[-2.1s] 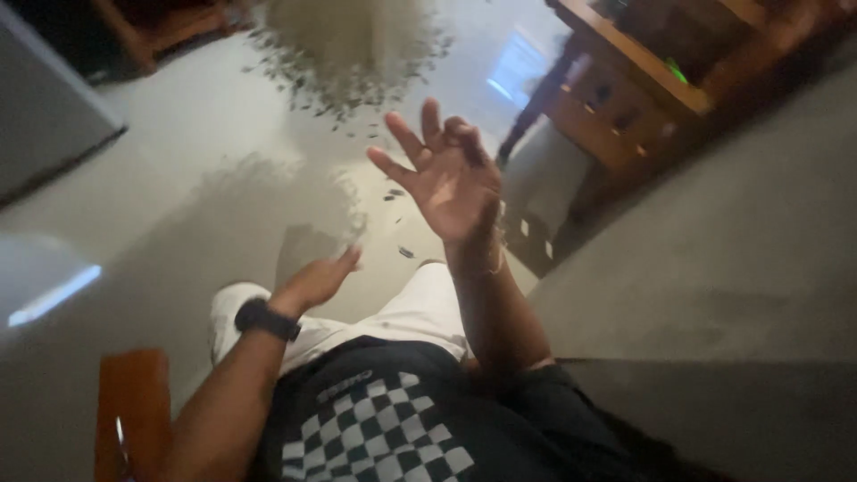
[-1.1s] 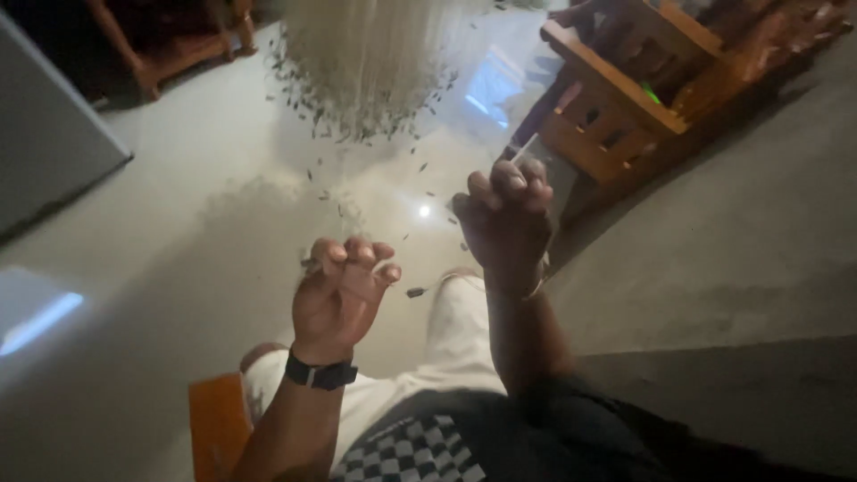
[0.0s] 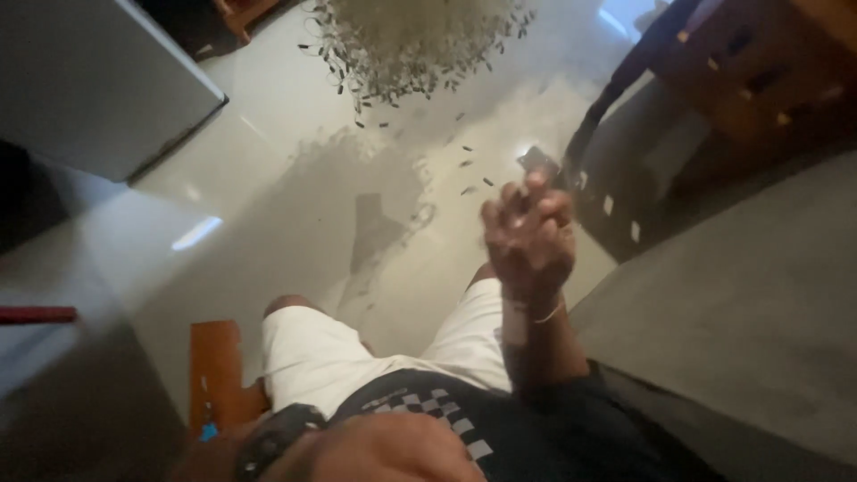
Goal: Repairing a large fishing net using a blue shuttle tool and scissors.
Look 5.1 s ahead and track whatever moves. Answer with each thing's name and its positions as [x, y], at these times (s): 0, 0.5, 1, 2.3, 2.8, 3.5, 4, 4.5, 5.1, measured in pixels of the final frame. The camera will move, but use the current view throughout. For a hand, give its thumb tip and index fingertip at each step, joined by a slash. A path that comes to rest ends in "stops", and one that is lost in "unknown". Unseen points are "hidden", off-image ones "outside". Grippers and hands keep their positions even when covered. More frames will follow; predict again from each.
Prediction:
blue netting shuttle: hidden [260, 214] [466, 117] [426, 133] [290, 258] [393, 257] [433, 227] [462, 208] [435, 223]
translucent weighted fishing net: [415, 48] [375, 67] hidden [236, 91] [320, 89] [320, 86] [329, 75] [329, 69] [319, 78]
left hand: [427, 412]/[433, 369] [311, 227]/[322, 202] [364, 107]/[400, 125] [337, 123]/[369, 87] [366, 275]/[359, 233] [430, 241]/[432, 242] [469, 223]/[433, 228] [451, 205]/[428, 220] [453, 233]/[433, 243]
right hand: [536, 220]/[542, 218] [522, 190]/[519, 186] [506, 193]/[482, 178] [429, 235]/[424, 228] [452, 247]/[455, 250] [534, 218]/[537, 212] [533, 206]/[520, 155] [498, 211]/[488, 165] [470, 223]/[465, 202]

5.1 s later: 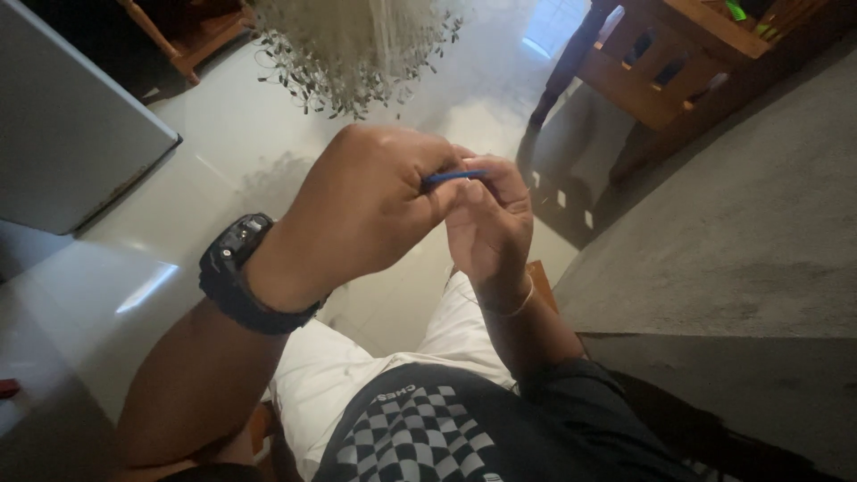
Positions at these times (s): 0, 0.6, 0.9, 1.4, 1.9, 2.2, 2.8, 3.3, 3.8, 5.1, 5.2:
blue netting shuttle: [449, 177] [431, 214] [408, 218] [402, 222] [391, 232] [407, 221] [423, 209] [472, 234] [324, 206] [292, 279] [279, 282]
translucent weighted fishing net: [351, 54] [348, 63] [351, 66] [350, 66] [348, 66] [337, 74] [330, 72] [332, 72] [347, 70] stops
left hand: [465, 184]/[446, 195] [449, 213]/[441, 215] [433, 212]/[439, 216] [425, 210]/[428, 222] [425, 215]/[425, 210] [442, 213]/[437, 224] [458, 208]/[450, 221] [462, 216]/[457, 207] [299, 204]/[341, 170] [276, 280]/[288, 261] [268, 279]/[289, 262]
right hand: [472, 185]/[468, 168] [456, 206]/[460, 207] [464, 203]/[463, 209] [481, 215]/[458, 194] [455, 220]/[453, 221] [474, 221]/[474, 223] [471, 218]/[483, 221] [470, 192]/[466, 199] [524, 179]/[507, 187] stops

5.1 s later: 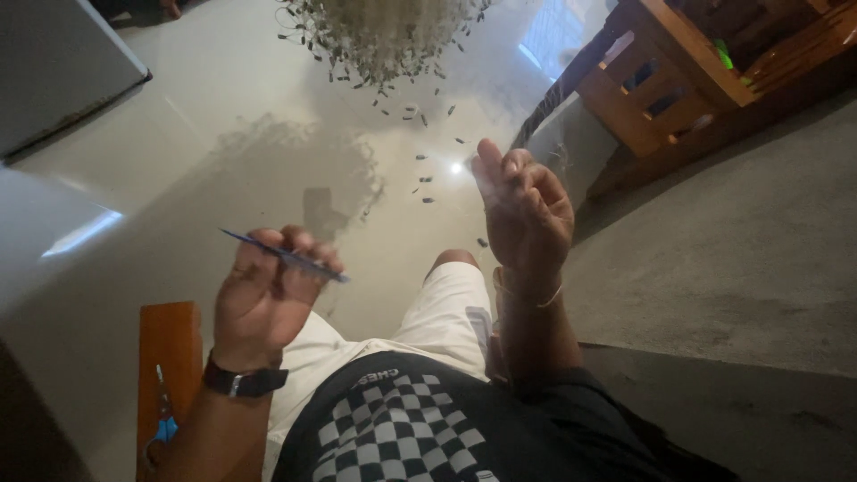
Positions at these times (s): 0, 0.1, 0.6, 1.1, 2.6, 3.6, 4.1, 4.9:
blue netting shuttle: [285, 254] [272, 256] [331, 247] [523, 17] [546, 141] [425, 344] [438, 323] [473, 332]
translucent weighted fishing net: [382, 43] [380, 41] [377, 40] [367, 23] [411, 12] [386, 24] stops
left hand: [267, 253]/[284, 235] [260, 251]/[286, 236] [334, 259]/[348, 243] [513, 155]/[528, 156] [556, 280]/[587, 261] [467, 335]/[458, 301] [468, 334]/[475, 291] [494, 337]/[511, 304]
right hand: [536, 191]/[527, 197] [538, 192]/[527, 198] [534, 193]/[526, 197] [545, 195]/[541, 188] [551, 180]/[549, 162] [515, 172]/[516, 175] [500, 186]/[501, 190] [533, 172]/[492, 172]

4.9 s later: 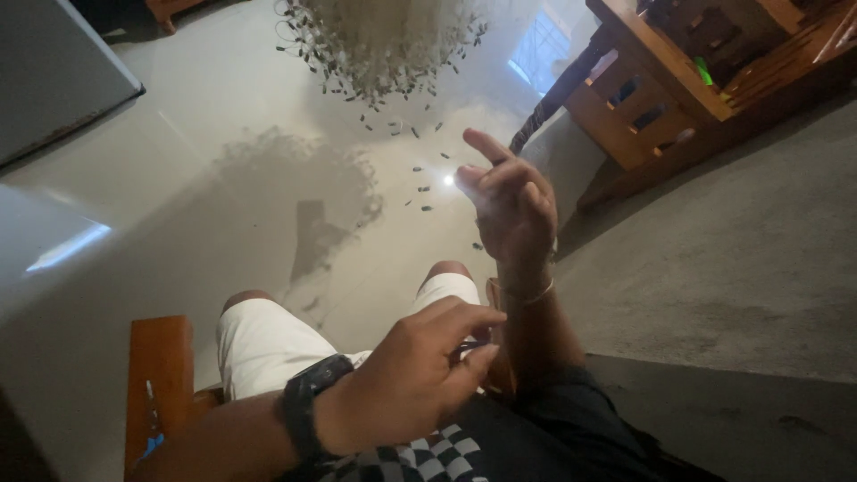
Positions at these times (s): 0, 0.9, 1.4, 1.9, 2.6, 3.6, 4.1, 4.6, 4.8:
blue netting shuttle: [470, 347] [493, 340] [497, 337] hidden hidden [549, 41] [548, 40] [546, 38] [519, 90]
translucent weighted fishing net: [382, 51] [374, 53] [364, 51] [364, 52] [368, 52] [371, 44] [374, 39] [368, 29] [347, 28]
left hand: [491, 351]/[506, 319] [508, 348]/[515, 311] [507, 347]/[514, 316] [487, 255]/[480, 233] [451, 214]/[470, 190] [539, 153]/[579, 109] [525, 182]/[536, 176] [536, 120]/[524, 127] [498, 155]/[491, 143]
right hand: [526, 190]/[487, 190] [501, 181]/[495, 183] [479, 176]/[478, 190] [486, 180]/[483, 188] [490, 185]/[487, 186] [519, 196]/[521, 157] [521, 201]/[525, 177] [526, 200]/[521, 147] [527, 204]/[521, 154]

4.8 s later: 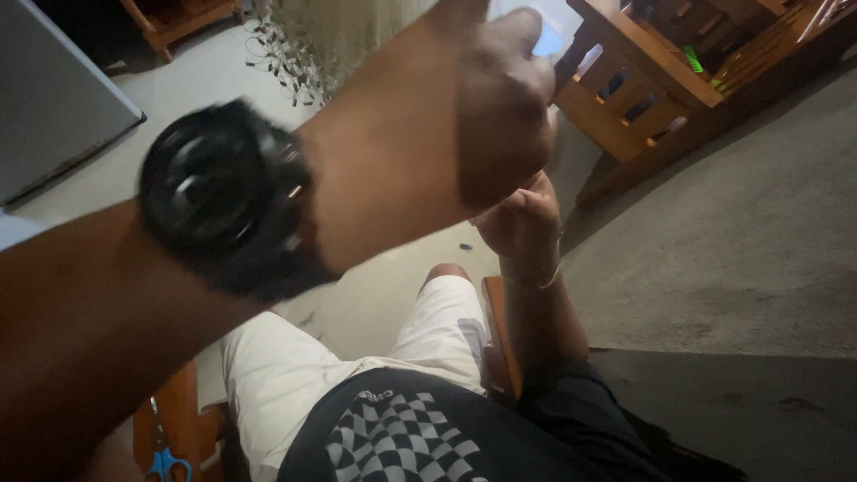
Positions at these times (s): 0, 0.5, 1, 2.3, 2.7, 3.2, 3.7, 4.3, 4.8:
blue netting shuttle: [481, 84] [436, 195] [451, 191] [481, 188] [464, 199] [442, 214] [323, 210] hidden hidden
translucent weighted fishing net: [321, 40] [346, 56] [343, 51] [337, 49] [328, 55] [330, 57] [341, 63] stops
left hand: [470, 149]/[462, 139] [415, 211]/[417, 208] [441, 206]/[444, 188] [491, 213]/[504, 182] [517, 349]/[544, 336] [451, 239]/[441, 215] [306, 205]/[288, 193] [460, 377]/[483, 347] [491, 427]/[515, 398]
right hand: [508, 197]/[499, 149] [501, 194]/[498, 198] [477, 200]/[477, 196] [495, 183]/[463, 163] [478, 177]/[484, 184] [493, 180]/[490, 183] [496, 184]/[492, 192] [494, 186]/[490, 192] [495, 194]/[485, 202]

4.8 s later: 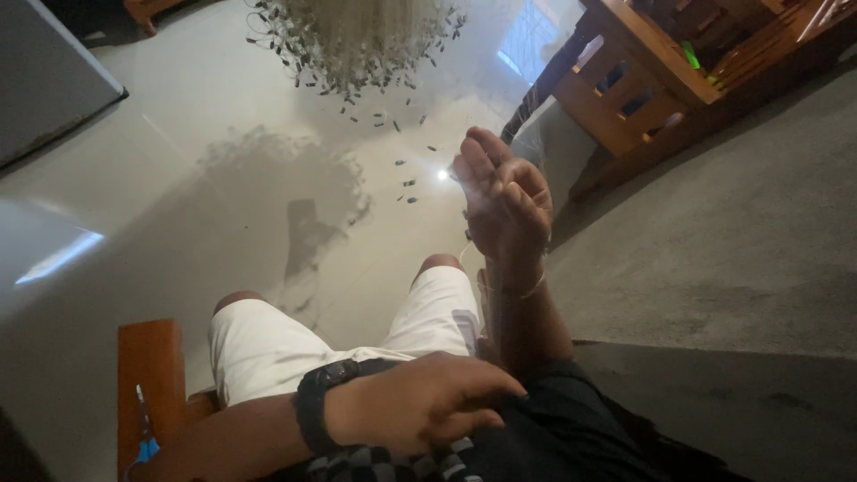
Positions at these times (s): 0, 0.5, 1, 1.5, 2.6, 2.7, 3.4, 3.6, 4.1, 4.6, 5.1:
blue netting shuttle: hidden hidden hidden [415, 452] [401, 253] [401, 245] [487, 184] [507, 192] [442, 195] [452, 254] [413, 138]
translucent weighted fishing net: [355, 46] [346, 49] [344, 52] [349, 47] [379, 40] [379, 42] [361, 34] [359, 36] [350, 35] [348, 38] [353, 20]
left hand: [500, 422]/[522, 393] [503, 431]/[518, 413] [439, 418]/[473, 398] [405, 417]/[421, 393] [376, 291]/[387, 269] [390, 258]/[399, 235] [491, 203]/[503, 168] [481, 191]/[512, 182] [443, 183]/[431, 174] [471, 207]/[461, 180] [407, 113]/[405, 93]
right hand: [507, 187]/[497, 195] [449, 184]/[467, 172] [462, 167]/[468, 169] [530, 154]/[529, 167] [508, 185]/[503, 189] [515, 182]/[509, 186] [480, 207]/[483, 194] [473, 207]/[479, 191] [487, 178]/[481, 197] [479, 172]/[477, 195] [450, 176]/[474, 176]

